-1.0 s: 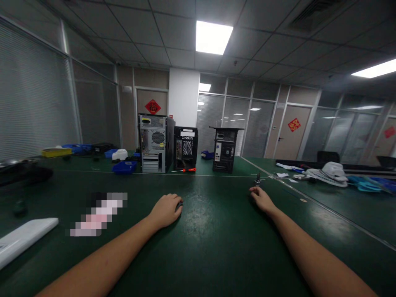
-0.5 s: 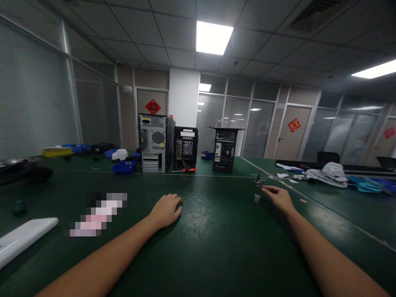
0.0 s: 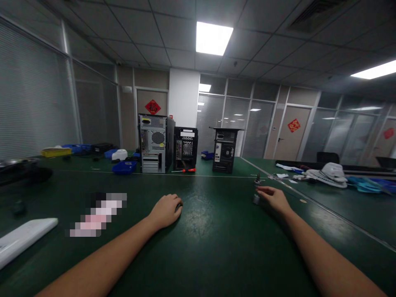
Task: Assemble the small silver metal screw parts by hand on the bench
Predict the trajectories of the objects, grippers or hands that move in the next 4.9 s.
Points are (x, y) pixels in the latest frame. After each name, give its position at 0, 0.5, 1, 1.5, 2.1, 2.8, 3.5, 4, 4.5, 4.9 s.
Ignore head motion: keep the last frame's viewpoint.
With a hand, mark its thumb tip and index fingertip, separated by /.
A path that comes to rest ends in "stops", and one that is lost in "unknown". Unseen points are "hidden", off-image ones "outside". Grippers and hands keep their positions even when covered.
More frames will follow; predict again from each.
small silver metal cylinder: (256, 199) (256, 199) (256, 199) (256, 199) (256, 199) (253, 197) (209, 217) (215, 211) (220, 206) (223, 203)
left hand: (182, 207)/(183, 207) (182, 208)/(183, 206) (183, 208)/(183, 207) (182, 207)/(184, 207) (182, 207)/(184, 206) (183, 208)/(184, 207) (205, 220)/(205, 220) (203, 218)/(202, 222) (205, 220)/(203, 228) (200, 215)/(200, 216)
right hand: (259, 193)/(258, 189) (258, 193)/(258, 190) (258, 193)/(258, 190) (258, 194)/(257, 191) (256, 194)/(258, 195) (249, 197)/(247, 194) (206, 229)/(202, 215) (209, 213)/(205, 204) (204, 223)/(199, 216) (221, 204)/(217, 201)

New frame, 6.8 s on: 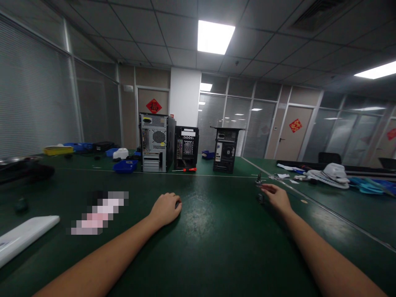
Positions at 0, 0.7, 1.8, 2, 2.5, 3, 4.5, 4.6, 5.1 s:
small silver metal cylinder: (261, 199) (261, 199) (261, 197) (246, 196) (208, 216) (207, 214) hidden hidden (264, 196)
dark metal threaded fitting: (178, 204) (178, 204) (178, 204) (182, 207) (196, 216) (195, 214) (193, 214) hidden hidden
left hand: (183, 204)/(182, 205) (183, 203)/(182, 205) (183, 203)/(182, 205) (184, 206)/(184, 206) (203, 220)/(202, 218) (203, 215)/(201, 217) (202, 215)/(200, 218) (199, 215)/(197, 216) (183, 206)/(183, 205)
right hand: (262, 190)/(261, 186) (262, 191)/(262, 189) (256, 201)/(255, 193) (246, 202)/(241, 190) (211, 222)/(204, 214) (209, 223)/(199, 209) (232, 195)/(228, 191) (243, 192)/(241, 189) (263, 188)/(261, 186)

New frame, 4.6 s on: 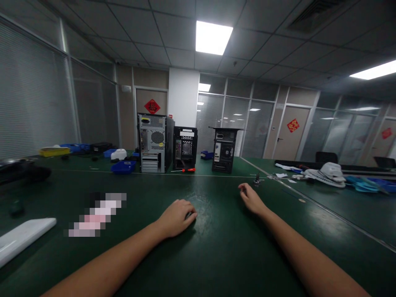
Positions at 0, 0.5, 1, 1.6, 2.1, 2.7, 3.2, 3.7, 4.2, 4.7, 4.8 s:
small silver metal cylinder: hidden (262, 196) (262, 199) (262, 199) (264, 198) (261, 197) (217, 209) (209, 217) stops
left hand: (198, 215)/(196, 217) (182, 207)/(182, 206) (183, 207)/(183, 206) (182, 208)/(182, 206) (182, 208)/(183, 206) (182, 207)/(183, 206) (197, 215)/(199, 213) (202, 218)/(203, 219) (201, 214)/(200, 218) (204, 219)/(202, 225) (205, 220)/(203, 226)
right hand: (242, 192)/(239, 189) (262, 188)/(259, 186) (267, 191)/(265, 188) (264, 195)/(260, 191) (264, 194)/(262, 191) (258, 203)/(256, 195) (217, 216)/(211, 204) (209, 226)/(200, 209) (209, 223)/(199, 206) (206, 226)/(200, 210) (206, 228)/(200, 211)

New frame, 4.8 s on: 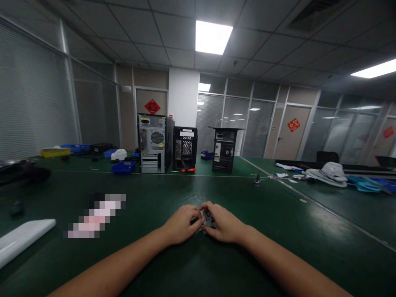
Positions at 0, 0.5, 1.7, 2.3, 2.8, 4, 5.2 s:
small silver metal cylinder: (210, 219) (219, 207) (257, 200) (257, 200) (257, 200) (258, 198) (209, 213)
left hand: (204, 221)/(202, 227) (202, 220)/(200, 223) (179, 207)/(179, 204) (179, 207)/(178, 204) (179, 207)/(178, 204) (179, 207)/(178, 204) (201, 217)/(200, 219)
right hand: (206, 229)/(200, 212) (214, 210)/(211, 205) (261, 189)/(260, 187) (258, 194)/(255, 188) (257, 194)/(255, 189) (253, 198)/(254, 197) (211, 221)/(199, 204)

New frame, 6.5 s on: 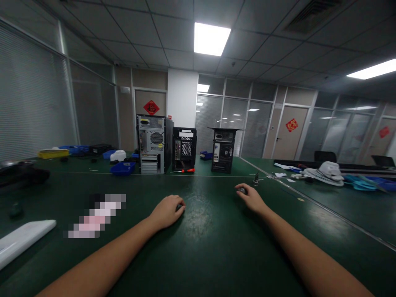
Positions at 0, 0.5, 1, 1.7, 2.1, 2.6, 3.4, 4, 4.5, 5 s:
small silver metal cylinder: (227, 205) (248, 201) (263, 198) (263, 198) (263, 198) (263, 198) (263, 198) hidden hidden (235, 197)
dark metal threaded fitting: (187, 213) (181, 208) (175, 203) (176, 203) (176, 202) (176, 203) (176, 203) hidden hidden hidden
left hand: (185, 207)/(185, 209) (178, 206)/(179, 202) stops
right hand: (239, 193)/(236, 189) (260, 194)/(259, 192) (268, 187)/(267, 185) (266, 193)/(264, 190) (265, 191)/(265, 190) (263, 192)/(264, 190) (263, 192)/(263, 191) (260, 193)/(263, 196) (260, 196)/(260, 193) (234, 202)/(230, 187)

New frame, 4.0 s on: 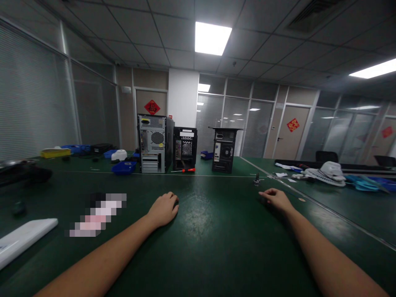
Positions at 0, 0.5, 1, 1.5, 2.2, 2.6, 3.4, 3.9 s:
small silver metal cylinder: hidden hidden (235, 196) (207, 215) (206, 220) hidden hidden (265, 197)
dark metal threaded fitting: hidden hidden hidden (199, 214) hidden hidden (176, 203) (176, 203)
left hand: (179, 206)/(179, 202) (179, 206)/(179, 202) (186, 208)/(187, 204) (201, 217)/(203, 217) (205, 219)/(204, 228) (200, 214)/(200, 218) (180, 205)/(180, 203) (180, 205)/(180, 202)
right hand: (260, 193)/(263, 195) (261, 196)/(261, 192) (235, 201)/(231, 187) (206, 223)/(197, 204) (204, 226)/(193, 204) (216, 205)/(209, 197) (261, 191)/(260, 189) (270, 187)/(272, 183)

